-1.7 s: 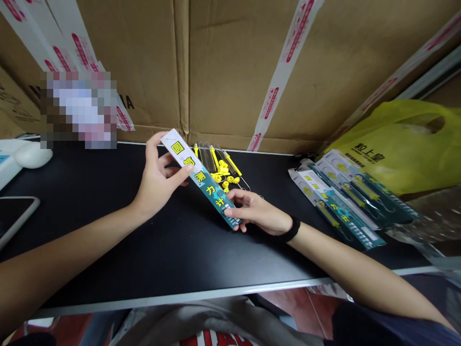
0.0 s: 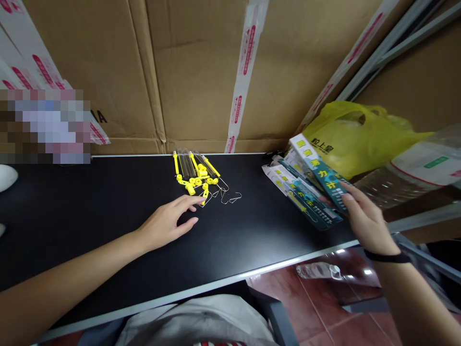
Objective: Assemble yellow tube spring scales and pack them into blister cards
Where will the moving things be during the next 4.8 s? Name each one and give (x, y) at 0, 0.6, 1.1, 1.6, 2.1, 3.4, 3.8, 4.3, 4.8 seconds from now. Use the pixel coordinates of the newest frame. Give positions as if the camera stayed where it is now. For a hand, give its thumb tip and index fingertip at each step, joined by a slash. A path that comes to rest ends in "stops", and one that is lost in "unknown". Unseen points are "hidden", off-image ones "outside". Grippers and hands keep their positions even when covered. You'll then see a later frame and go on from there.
teal and white spring scale box: (321, 175) (283, 184) (290, 182) (334, 168) (294, 188) (290, 191) stops
flat teal and white packaging cards: (303, 198) (283, 203) (272, 208) (277, 210) (276, 207) (261, 209) stops
stack of teal packaging cards with orange marks: (322, 168) (322, 168) (322, 168) (322, 168) (322, 168) (317, 171) (312, 171) (310, 177) (311, 175)
left hand: (195, 218)/(205, 202) (195, 219)/(205, 202) (195, 219)/(204, 202) (294, 213)/(294, 199) (283, 234)/(286, 223) (203, 252)/(212, 250) stops
right hand: (342, 194)/(334, 181) (306, 201)/(301, 186) (315, 204)/(306, 192) (361, 190)/(350, 181) (313, 199)/(315, 203) (316, 184)/(330, 177) (307, 175)/(328, 178) (305, 186)/(318, 179) (304, 176)/(323, 173)

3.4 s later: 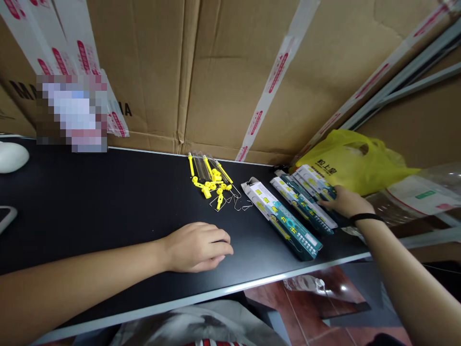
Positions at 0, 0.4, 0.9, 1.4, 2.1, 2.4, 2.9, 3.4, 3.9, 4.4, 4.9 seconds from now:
teal and white spring scale box: (303, 204) (303, 204) (303, 204) (303, 204) (295, 203) (293, 205) (302, 201) (300, 201) (312, 205) stops
flat teal and white packaging cards: (283, 218) (283, 218) (283, 218) (283, 218) (283, 218) (283, 218) (283, 218) (283, 218) (283, 218) (281, 217) (290, 201)
stack of teal packaging cards with orange marks: (323, 188) (320, 188) (316, 193) (317, 191) (321, 197) (321, 197) (317, 194) (317, 194) (318, 194) (323, 200) (323, 200)
left hand: (223, 255)/(230, 254) (223, 255)/(229, 254) (222, 254)/(228, 254) (222, 254)/(227, 254) (222, 254)/(228, 254) (222, 254)/(226, 254) (222, 254)/(226, 255) (222, 253)/(226, 254) (222, 254)/(226, 255) (222, 253)/(226, 255) (215, 226)/(219, 226)
right hand: (320, 200)/(332, 196) (314, 192)/(332, 196) (310, 201)/(322, 197) (310, 192)/(327, 191) (291, 204)/(298, 203) (292, 208)/(294, 202) (312, 200)/(320, 194) (313, 197)/(331, 199) (312, 196)/(333, 199) (273, 222)/(280, 208) (280, 200)/(288, 187)

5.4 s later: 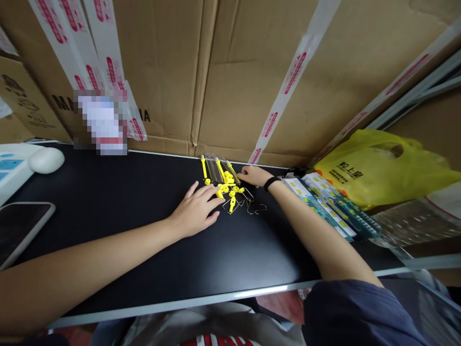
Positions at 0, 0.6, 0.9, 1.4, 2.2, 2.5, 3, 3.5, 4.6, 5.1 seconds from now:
yellow rod with spring: (233, 172) (237, 171) (256, 158) (250, 211) (230, 205) (229, 205) (230, 215) (231, 216) (232, 212) (231, 210)
small yellow end cap: hidden hidden hidden (245, 190) (245, 190) (241, 189) (241, 190) (241, 191) hidden (232, 209)
left hand: (217, 211)/(224, 202) (216, 211)/(222, 203) (216, 210)/(227, 194) (219, 211)/(227, 205) (217, 208)/(219, 205) (218, 208)/(218, 206) (222, 219)/(219, 221) (222, 219)/(217, 222) (220, 215)/(219, 216) (219, 213)/(217, 215)
right hand: (237, 176)/(242, 179) (241, 178)/(245, 177) (258, 170)/(258, 172) (234, 209)/(234, 208) (243, 194)/(240, 195) (248, 190)/(241, 190) (238, 195)/(230, 188) (237, 193)/(235, 187) (232, 208)/(233, 206) (232, 213)/(228, 207)

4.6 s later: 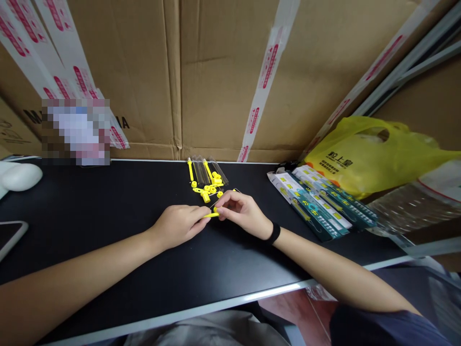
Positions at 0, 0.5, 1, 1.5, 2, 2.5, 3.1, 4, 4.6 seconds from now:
small yellow end cap: hidden (216, 211) (214, 212) (222, 211) (218, 215) (226, 203) (233, 193) stops
left hand: (207, 219)/(207, 219) (206, 216)/(204, 219) (208, 216)/(207, 216) (204, 216)/(205, 218) (207, 219)/(210, 218) (208, 218)/(214, 210) (206, 213)/(210, 209) (206, 215)/(208, 216) (207, 216)/(210, 216)
right hand: (216, 211)/(218, 209) (217, 216)/(213, 209) (216, 220)/(214, 210) (221, 217)/(222, 211) (217, 213)/(215, 208) (227, 198)/(227, 205) (247, 191)/(245, 193) (258, 209)/(254, 210) (253, 212)/(243, 211)

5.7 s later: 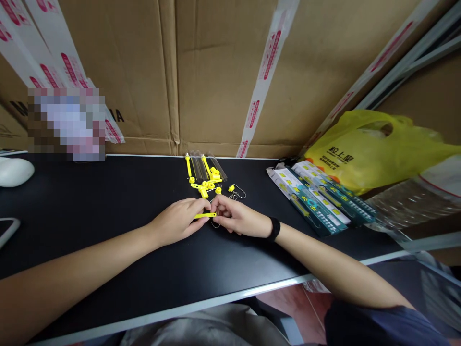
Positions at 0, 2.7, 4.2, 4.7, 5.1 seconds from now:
metal wire hook: (215, 221) (215, 222) hidden (217, 212) (218, 215)
left hand: (206, 218)/(209, 214) (162, 238)/(164, 214) (209, 212)/(207, 216) (210, 213)/(210, 218) (208, 212)/(210, 213)
right hand: (213, 220)/(214, 215) (212, 220)/(214, 217) (214, 222)/(208, 205) (213, 215)/(220, 215) (217, 207)/(223, 207)

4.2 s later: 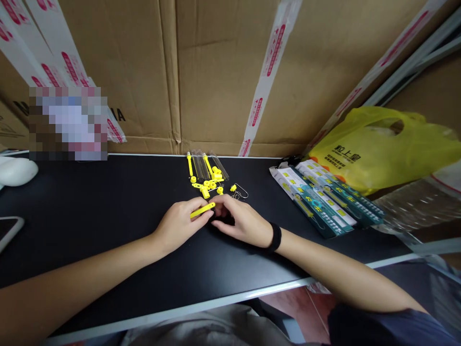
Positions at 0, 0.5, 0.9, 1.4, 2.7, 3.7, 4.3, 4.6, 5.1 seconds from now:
left hand: (210, 212)/(209, 216) (211, 213)/(211, 217) (209, 212)/(211, 213) (208, 217)/(212, 215) (209, 213)/(211, 216) (207, 214)/(209, 218) (206, 218)/(202, 225) (206, 216)/(204, 220) (206, 219)/(204, 225)
right hand: (215, 222)/(209, 205) (214, 215)/(221, 215) (218, 208)/(224, 207) (218, 218)/(230, 214) (218, 211)/(221, 215) (217, 214)/(222, 217) (214, 220)/(222, 221) (215, 217)/(223, 219) (219, 220)/(225, 224)

